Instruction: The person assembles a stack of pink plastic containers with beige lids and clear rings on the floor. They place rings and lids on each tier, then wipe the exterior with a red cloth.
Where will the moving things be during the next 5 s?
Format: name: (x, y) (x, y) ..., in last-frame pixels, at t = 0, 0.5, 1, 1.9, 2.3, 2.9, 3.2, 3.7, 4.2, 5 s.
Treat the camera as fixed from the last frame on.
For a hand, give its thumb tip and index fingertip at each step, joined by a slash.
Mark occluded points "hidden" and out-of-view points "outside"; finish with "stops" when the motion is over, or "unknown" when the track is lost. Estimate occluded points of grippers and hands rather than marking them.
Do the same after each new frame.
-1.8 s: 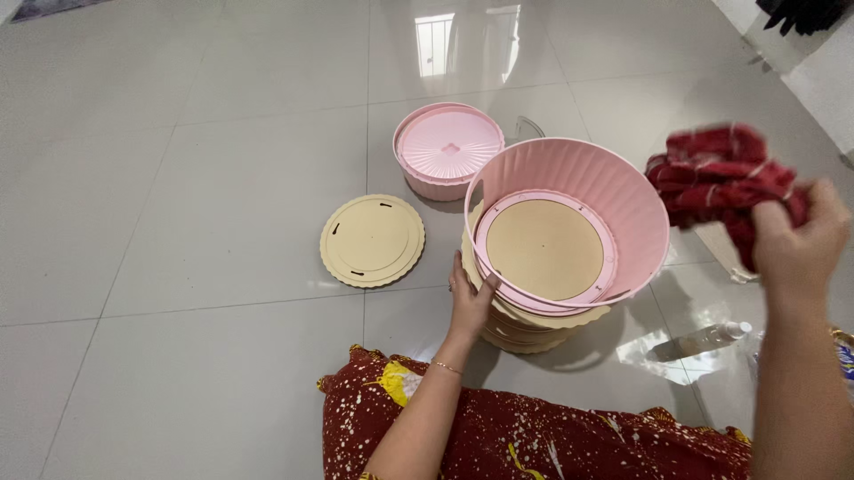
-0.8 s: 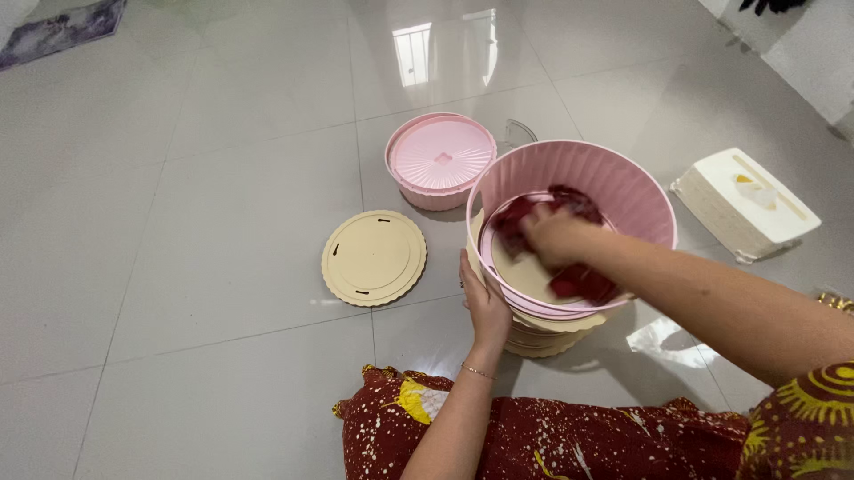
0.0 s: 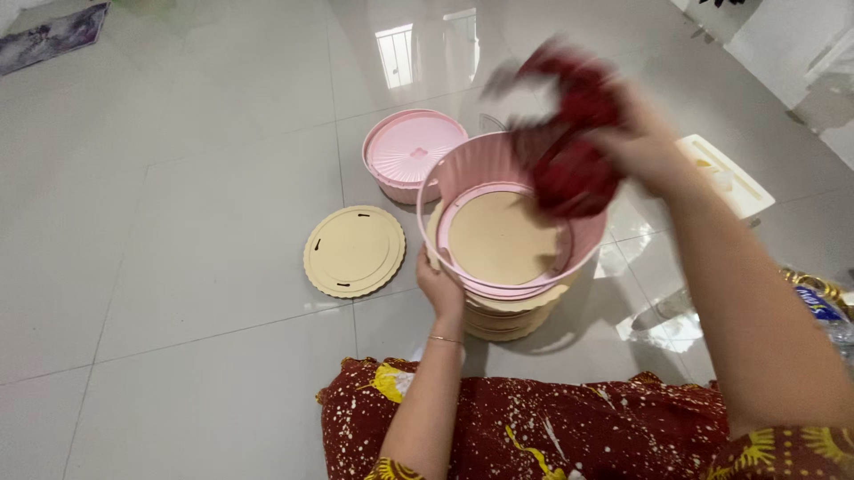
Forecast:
red checked cloth: (567, 140) (645, 270) (610, 325) stops
stack of pink and beige container tiers: (508, 237) (444, 254) (414, 269) (472, 236) (480, 234) (498, 245) stops
clear curved plastic panel: (499, 135) (499, 135) (499, 135) (624, 225) (618, 272) (779, 92) (628, 124) (493, 205) (496, 246) (494, 258)
clear curved plastic panel: (495, 138) (495, 138) (495, 138) (623, 228) (623, 243) stops
left hand: (441, 250)/(433, 242) (394, 270)/(379, 264) (367, 282)/(360, 271) (420, 260)/(407, 255) (436, 285)/(404, 278) (602, 281)/(585, 239) (488, 174)/(489, 168) (456, 183)/(414, 183) (376, 227)/(383, 221) (423, 251)/(423, 235)
right hand: (591, 138)/(596, 87) (615, 266)/(625, 244) (528, 209)/(531, 178) (586, 262)/(580, 253) (623, 246)/(618, 238) (819, 55)/(838, 15) (698, 129)/(716, 96) (550, 230)/(573, 173) (496, 225)/(488, 219) (477, 266)/(469, 261)

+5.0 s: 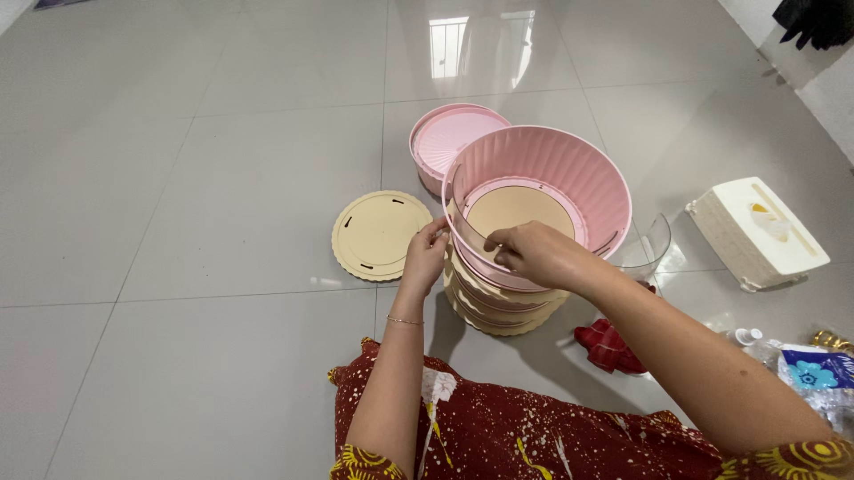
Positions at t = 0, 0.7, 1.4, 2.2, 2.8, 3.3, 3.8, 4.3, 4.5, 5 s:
clear curved plastic panel: (520, 251) (516, 263) (515, 271) (507, 278) (507, 279) (503, 277) (510, 273) (510, 274) (518, 284) (518, 284)
left hand: (445, 235)/(448, 220) (436, 224)/(446, 219) (447, 187)/(426, 181) (428, 211)/(391, 168) (435, 191)/(403, 179) (442, 186)/(396, 178) (555, 262)/(521, 271) (558, 301)/(517, 283) (559, 278)/(549, 222) (369, 262)/(359, 268)
right hand: (500, 257)/(492, 251) (498, 268)/(485, 262) (502, 286)/(480, 264) (508, 285)/(485, 276) (511, 289)/(491, 282) (562, 230)/(542, 213) (581, 255)/(574, 259) (557, 274)/(553, 259) (577, 251)/(570, 220) (582, 324)/(580, 316)

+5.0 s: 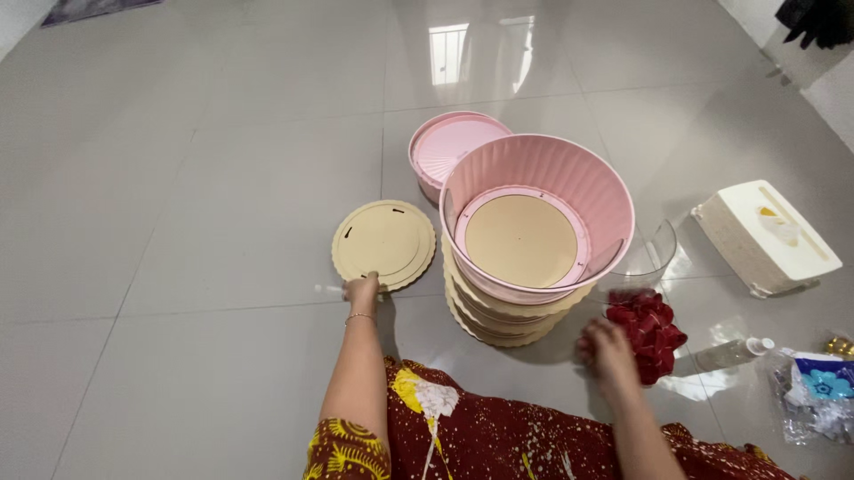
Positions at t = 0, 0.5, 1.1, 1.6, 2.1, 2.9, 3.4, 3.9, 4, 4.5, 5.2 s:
stack of pink and beige container tiers: (527, 240) (527, 240) (527, 240) (527, 240) (527, 240) (527, 240) (527, 240) (527, 240) (527, 240) (527, 240) (522, 301)
beige scalloped lid: (383, 245) (388, 235) (402, 129) (559, 168) (635, 180) (529, 212) (534, 222) (532, 221) (531, 221) (530, 216) (525, 223)
left hand: (374, 269)/(364, 275) (365, 253)/(371, 257) (348, 200)/(358, 193) (448, 160)/(462, 161) (454, 177)/(448, 185) (446, 185)/(443, 195) (446, 190)/(441, 193) (442, 191)/(439, 196) (443, 190)/(438, 196) (442, 189)/(437, 191) (584, 319)/(561, 255)
right hand: (589, 331)/(587, 323) (581, 339)/(579, 329) (683, 254)/(679, 235) (666, 146)/(662, 141) (744, 210)/(715, 209) (620, 222)/(631, 218) (629, 234)/(630, 235) (618, 234)/(626, 236) (618, 231)/(626, 233) (617, 230)/(624, 228) (610, 227)/(610, 224)

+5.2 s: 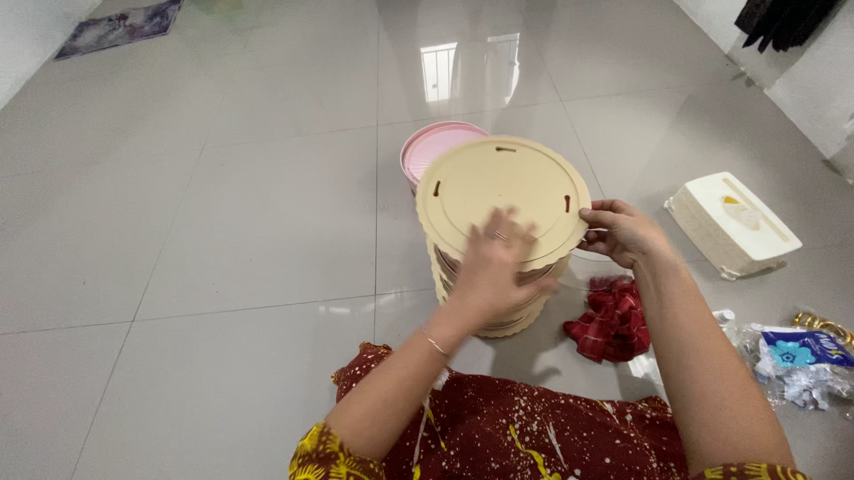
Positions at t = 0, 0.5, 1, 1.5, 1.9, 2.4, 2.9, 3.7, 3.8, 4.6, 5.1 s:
stack of pink and beige container tiers: (496, 264) (468, 242) (441, 219) (445, 210) (445, 208) (446, 208) (464, 228) (501, 250) (502, 252) (517, 256) (511, 258)
beige scalloped lid: (502, 201) (461, 172) (440, 140) (438, 132) (442, 131) (448, 131) (459, 173) (525, 216) (533, 222) (544, 227) (544, 222)
left hand: (555, 284)/(533, 226) (453, 234)/(467, 207) (405, 178)/(419, 162) (448, 175)/(454, 156) (451, 165)/(457, 155) (439, 162)/(459, 153) (400, 159)/(388, 139) (461, 237)/(442, 249) (479, 252)/(458, 263) (483, 282)/(488, 250) (483, 281)/(494, 251)
right hand: (582, 209)/(583, 208) (538, 216)/(553, 192) (473, 193)/(462, 164) (476, 176)/(466, 153) (479, 175)/(469, 152) (477, 173)/(471, 152) (527, 210)/(517, 194) (584, 189)/(573, 176) (582, 184)/(577, 159) (587, 176)/(584, 168) (618, 191)/(627, 160)

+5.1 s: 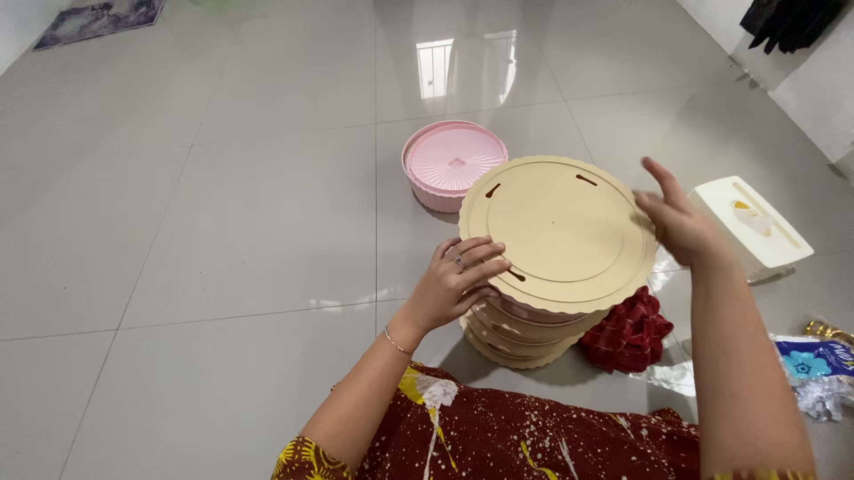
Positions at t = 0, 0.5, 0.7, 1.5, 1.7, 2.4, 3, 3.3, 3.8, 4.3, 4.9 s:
red checked cloth: (627, 332) (627, 332) (627, 332) (627, 332) (627, 332) (621, 321) (494, 234) (508, 169) (553, 177) (617, 314) (614, 325)
stack of pink and beige container tiers: (542, 283) (555, 257) (556, 249) (529, 280) (529, 277) (495, 262) (503, 259) (502, 264) (504, 269) (529, 260) (534, 248)
beige scalloped lid: (556, 231) (578, 167) (580, 161) (540, 226) (538, 223) (500, 203) (514, 208) (514, 208) (514, 208) (543, 208) (559, 226)
pink ribbed lid: (455, 159) (455, 159) (455, 159) (455, 159) (455, 159) (455, 159) (455, 159) (455, 159) (455, 159) (455, 159) (453, 142)
left hand: (497, 296)/(509, 265) (531, 212)/(527, 171) (539, 201)/(533, 160) (473, 176)/(474, 182) (476, 172)/(475, 171) (437, 209)/(417, 200) (424, 198)/(428, 184) (427, 206)/(426, 189) (443, 207)/(431, 193) (464, 194)/(454, 184) (442, 213)/(437, 178)
right hand: (635, 199)/(642, 167) (654, 166)/(630, 154) (653, 159)/(628, 150) (626, 229)/(605, 210) (625, 225)/(605, 205) (593, 330)/(612, 301) (471, 255)/(468, 205) (494, 153)/(498, 136) (550, 173)/(553, 154) (657, 265)/(676, 248) (622, 277)/(635, 227)

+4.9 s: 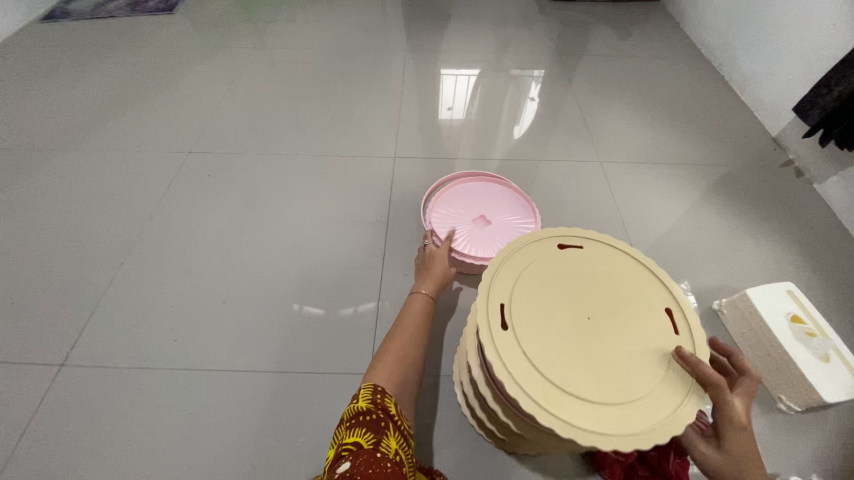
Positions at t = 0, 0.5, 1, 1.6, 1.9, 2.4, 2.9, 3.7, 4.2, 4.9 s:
stack of pink and beige container tiers: (560, 360) (561, 357) (570, 352) (562, 356) (566, 356) (559, 364) (546, 389) stops
beige scalloped lid: (590, 331) (593, 331) (594, 319) (587, 327) (592, 331) (590, 330) (585, 357) stops
pink ribbed lid: (482, 219) (453, 232) (362, 299) (356, 309) stops
pink ring tier with window: (478, 237) (478, 237) (478, 237) (478, 237) (487, 217) (430, 204) (482, 217) (715, 363) (646, 333) (630, 355)
left hand: (453, 272)/(453, 234) (420, 276)/(422, 265) (343, 346)/(344, 340) (353, 324)/(345, 304) (457, 273)/(453, 233) (401, 240)/(409, 238) (373, 203)/(364, 185) (535, 274)/(545, 215) (498, 288)/(482, 221) (486, 244)/(519, 191)
right hand: (659, 408)/(682, 353) (664, 408)/(696, 351) (667, 407)/(709, 343) (666, 413)/(681, 360) (663, 419)/(670, 370) (655, 419)/(681, 350) (751, 366)/(790, 316) (793, 217)/(749, 233) (742, 289)/(701, 293) (711, 264)/(687, 236)

